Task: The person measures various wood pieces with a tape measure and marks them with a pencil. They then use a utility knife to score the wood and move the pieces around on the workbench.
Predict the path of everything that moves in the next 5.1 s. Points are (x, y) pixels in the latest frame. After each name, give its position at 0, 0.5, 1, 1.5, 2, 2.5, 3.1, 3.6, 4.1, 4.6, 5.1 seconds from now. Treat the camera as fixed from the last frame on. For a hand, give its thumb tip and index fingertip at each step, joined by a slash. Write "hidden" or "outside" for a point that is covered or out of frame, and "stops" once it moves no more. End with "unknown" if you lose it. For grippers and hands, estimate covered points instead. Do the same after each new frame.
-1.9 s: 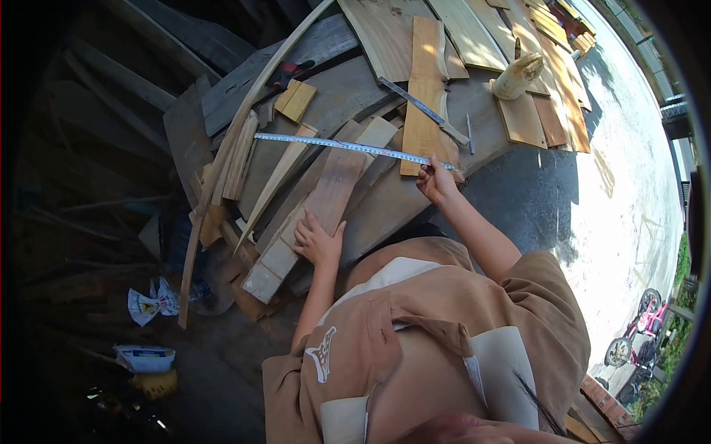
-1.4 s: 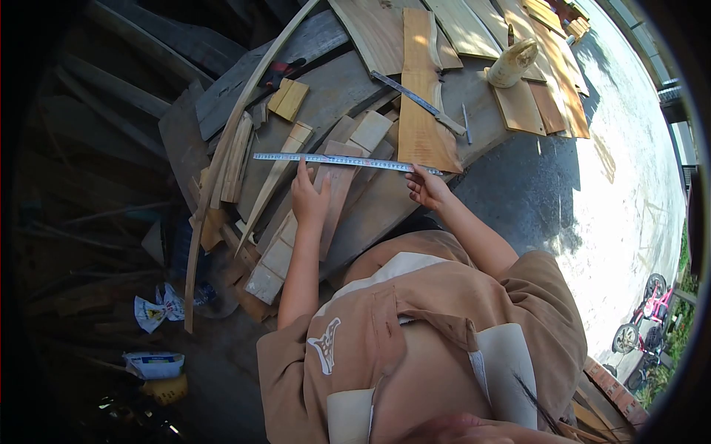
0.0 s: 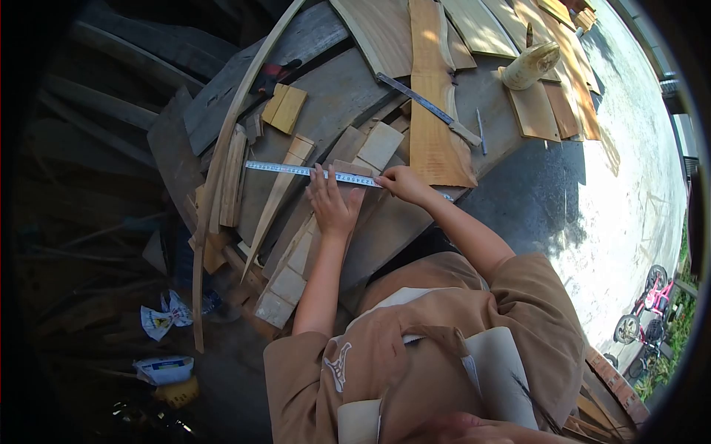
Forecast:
tape measure strip: (347, 178) (340, 170) (338, 166) stops
left hand: (358, 190)/(332, 168) (348, 179)/(323, 161) (347, 173)/(329, 159) stops

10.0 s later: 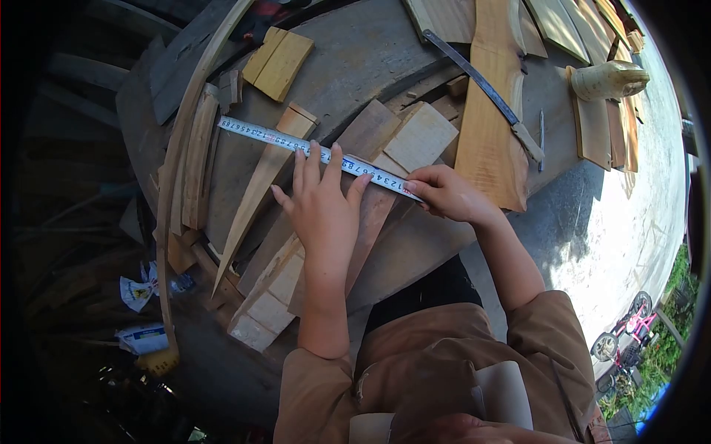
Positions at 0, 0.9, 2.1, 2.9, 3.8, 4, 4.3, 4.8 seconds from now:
tape measure strip: (346, 163) (346, 163) (535, 92) (534, 102) (524, 99) stops
short reddish-brown board: (366, 223) (366, 223) (349, 218) (348, 217) (331, 226) (325, 223) (323, 229) (230, 197)

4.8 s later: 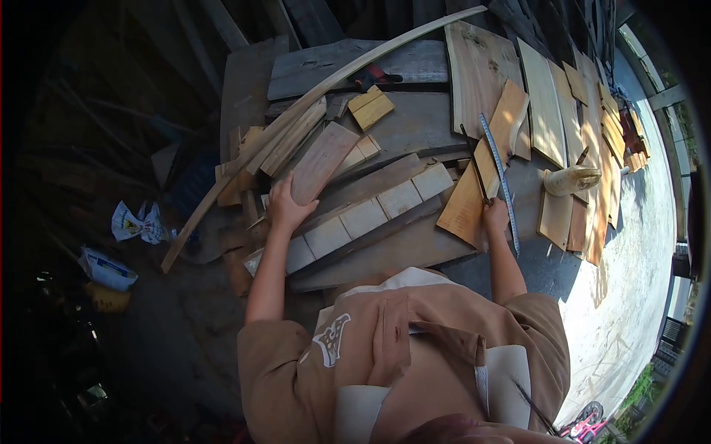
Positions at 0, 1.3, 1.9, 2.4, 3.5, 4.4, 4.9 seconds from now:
short reddish-brown board: (320, 163) (306, 154) stops
tapered pale wood piece: (347, 160) (347, 160) (347, 181) (382, 203) (374, 204) stops
long narrow blade with wooden handle: (479, 174) (486, 178) (484, 176) (480, 196) (422, 172) (435, 197) (438, 202)
left hand: (316, 206)/(292, 173) (313, 188)/(299, 173) (333, 207)/(321, 197) (369, 222)/(359, 209) (426, 198)/(414, 177) stops
right hand: (486, 206)/(491, 201) (484, 204)/(486, 203) (484, 206)/(485, 204) (489, 216)/(490, 214) (438, 205)/(439, 209) (451, 227)/(453, 232) (455, 234)/(457, 239)

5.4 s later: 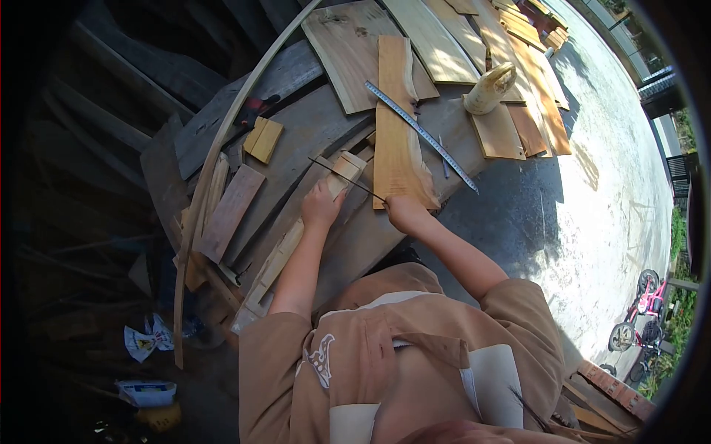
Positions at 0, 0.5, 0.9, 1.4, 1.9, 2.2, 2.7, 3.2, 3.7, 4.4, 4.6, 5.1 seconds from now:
long narrow blade with wooden handle: (358, 184) (354, 186) (355, 184) (329, 168) (344, 178) (353, 184) (330, 169) (335, 172) (361, 191) stops
right hand: (386, 206)/(390, 209) (382, 212)/(386, 211) (383, 206)/(389, 208) (354, 189)/(359, 191) (371, 200)/(379, 202) (378, 206)/(384, 206) (355, 190)/(363, 193) (360, 194)/(368, 195) (392, 217)/(399, 218) (388, 208)/(398, 210) (387, 213)/(395, 214) (392, 214)/(403, 215)

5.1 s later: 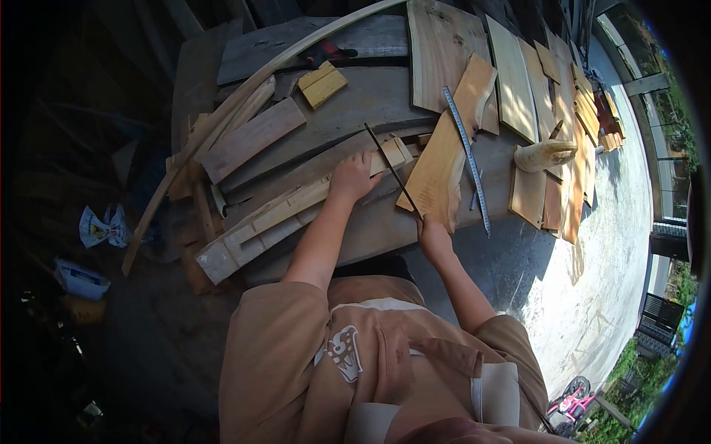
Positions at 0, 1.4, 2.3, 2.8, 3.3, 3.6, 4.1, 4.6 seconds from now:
long narrow blade with wooden handle: (400, 182) (395, 170) (401, 183) (407, 197) (402, 187) (387, 155) (390, 164) (397, 178)
right hand: (417, 219)/(424, 225) (404, 188)/(402, 191) (420, 218)/(422, 223) (423, 229)/(427, 233) (419, 219)/(422, 225) (405, 189)/(409, 196) (408, 201)/(412, 208) (414, 215)/(418, 220)

